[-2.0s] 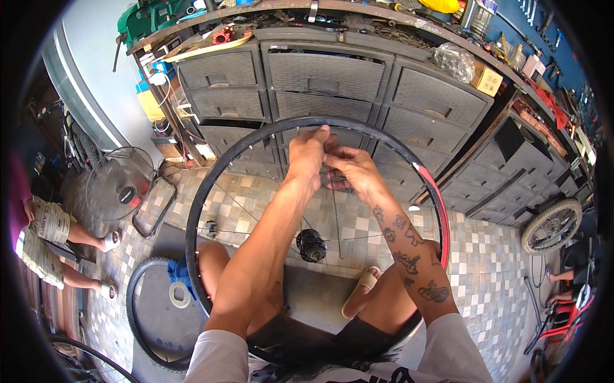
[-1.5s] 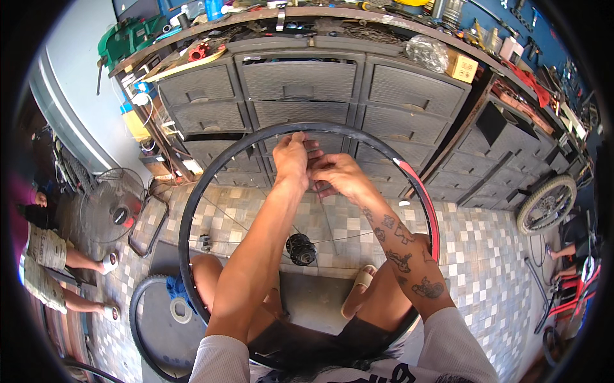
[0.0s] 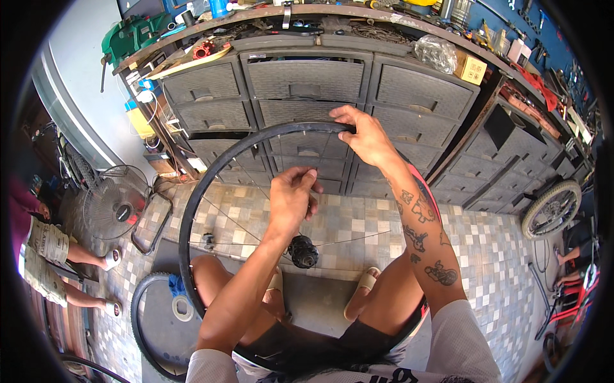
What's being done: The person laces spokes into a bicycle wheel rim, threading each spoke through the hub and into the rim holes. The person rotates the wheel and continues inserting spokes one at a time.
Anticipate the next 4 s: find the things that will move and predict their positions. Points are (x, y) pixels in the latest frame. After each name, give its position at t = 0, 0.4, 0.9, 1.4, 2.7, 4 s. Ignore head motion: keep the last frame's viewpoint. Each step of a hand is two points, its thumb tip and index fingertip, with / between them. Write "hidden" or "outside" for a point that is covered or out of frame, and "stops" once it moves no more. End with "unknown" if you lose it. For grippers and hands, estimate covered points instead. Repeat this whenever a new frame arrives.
left hand: (313, 172)/(316, 174) (312, 173)/(317, 176) (314, 174)/(318, 177) (315, 172)/(318, 176) (325, 172)/(327, 179) (340, 176)/(344, 181)
right hand: (341, 134)/(334, 115) (342, 134)/(338, 117) (344, 134)/(339, 119) (343, 135)/(338, 119) (330, 141)/(335, 142) (369, 143)/(364, 127)

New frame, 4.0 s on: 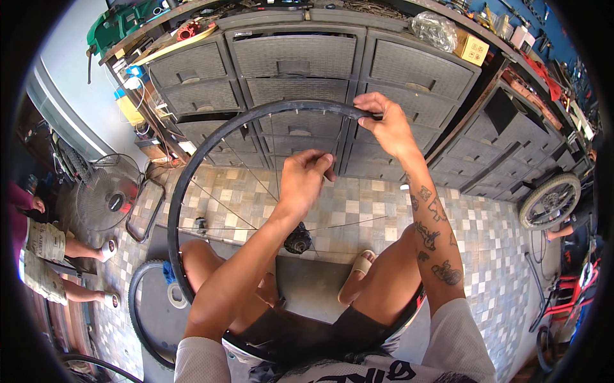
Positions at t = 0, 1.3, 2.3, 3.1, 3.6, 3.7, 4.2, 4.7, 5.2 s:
left hand: (330, 156)/(335, 161) (324, 153)/(315, 152) (328, 155)/(330, 161) (338, 162)/(337, 167) (345, 161)/(343, 166) (346, 161)/(344, 166) (346, 160)/(345, 164) (349, 163)/(340, 160) (342, 169)/(349, 176)
right hand: (361, 121)/(357, 104) (360, 119)/(352, 103) (353, 121)/(357, 129) (381, 130)/(383, 112) (381, 136)/(385, 116) (381, 136)/(384, 117) (381, 134)/(384, 117) (380, 134)/(383, 116) (365, 132)/(363, 141)

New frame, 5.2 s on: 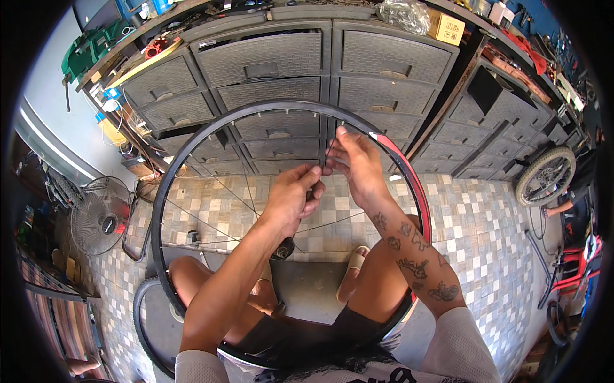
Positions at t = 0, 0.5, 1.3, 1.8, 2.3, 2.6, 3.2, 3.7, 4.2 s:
thin metal spoke: (331, 223) (331, 223) (325, 217) (336, 210) (329, 206) (346, 209) (293, 177) (300, 179) (303, 168)
left hand: (319, 170)/(327, 176) (262, 190)/(273, 196) (298, 213)/(306, 198) (308, 216)/(311, 209) (306, 189)/(306, 182) (353, 206)/(345, 201) (290, 154)/(294, 159) (303, 147)/(311, 166) (297, 168)/(302, 177)
right hand: (338, 129)/(338, 137) (319, 221)/(319, 243) (340, 199)/(346, 192) (337, 195)/(340, 184) (339, 195)/(349, 186) (351, 209)/(348, 199) (296, 177)/(297, 177) (306, 117)/(294, 122) (296, 113)/(290, 116)

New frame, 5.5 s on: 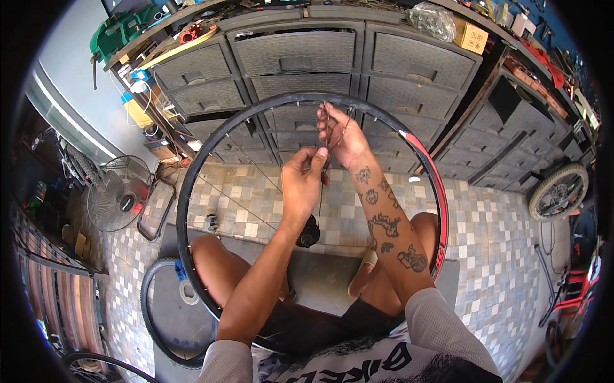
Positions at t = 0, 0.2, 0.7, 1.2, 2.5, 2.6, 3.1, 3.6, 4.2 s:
left hand: (321, 148)/(325, 155) (323, 148)/(325, 158) (325, 146)/(317, 157) (321, 142)/(326, 160) (323, 138)/(327, 157) (323, 138)/(327, 156) (322, 133)/(326, 153) (325, 134)/(331, 152) (327, 132)/(333, 153)

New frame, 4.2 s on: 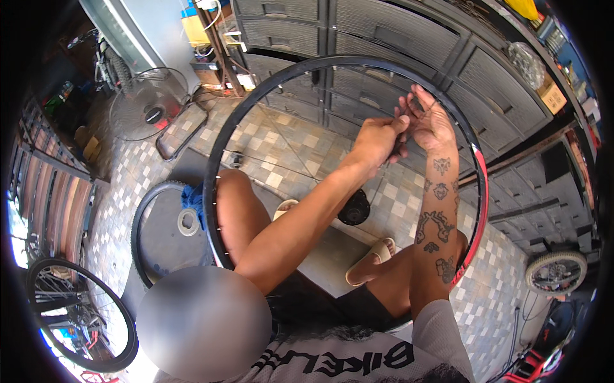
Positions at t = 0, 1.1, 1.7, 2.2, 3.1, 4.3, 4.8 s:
black and red bicycle wheel with hub: (353, 205) (355, 206) (354, 205) (346, 209) (339, 213) (343, 209) (345, 209)
thin metal spoke: (403, 134) (410, 152) (406, 146) (400, 135) (397, 126) (397, 140) (403, 141)
left hand: (407, 115)/(405, 136) (410, 141)/(403, 151) (409, 153)/(413, 142) (401, 147)/(415, 134) (391, 142)/(407, 129) (400, 152)/(406, 144) (406, 150)/(410, 144)
right hand: (418, 87)/(413, 89) (440, 103)/(416, 107) (445, 129)/(432, 127) (451, 124)/(439, 119) (439, 113)/(431, 110) stops

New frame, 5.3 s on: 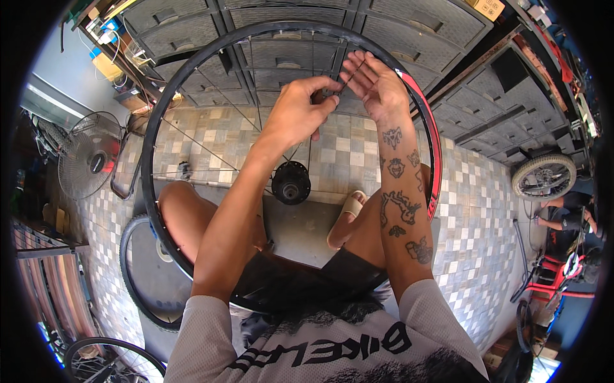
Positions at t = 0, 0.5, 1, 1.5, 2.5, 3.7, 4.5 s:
black and red bicycle wheel with hub: (291, 182) (294, 179) (294, 178) (295, 179) (293, 156) (283, 165) (301, 178)
thin metal spoke: (338, 92) (344, 91) (344, 89) (343, 92) (299, 117) (335, 171) (321, 148)
left hand: (335, 100)/(338, 92) (339, 101)/(342, 93) (338, 100)/(337, 92) (338, 100)/(336, 90) (168, 74)/(167, 104) (290, 180)/(295, 187) (295, 188)/(274, 172)
right hand: (367, 52)/(358, 55) (371, 51)/(364, 55) (371, 53)/(363, 55) (370, 53)/(365, 62) (450, 183)/(448, 187) (345, 167)/(335, 159) (330, 123)/(330, 120)

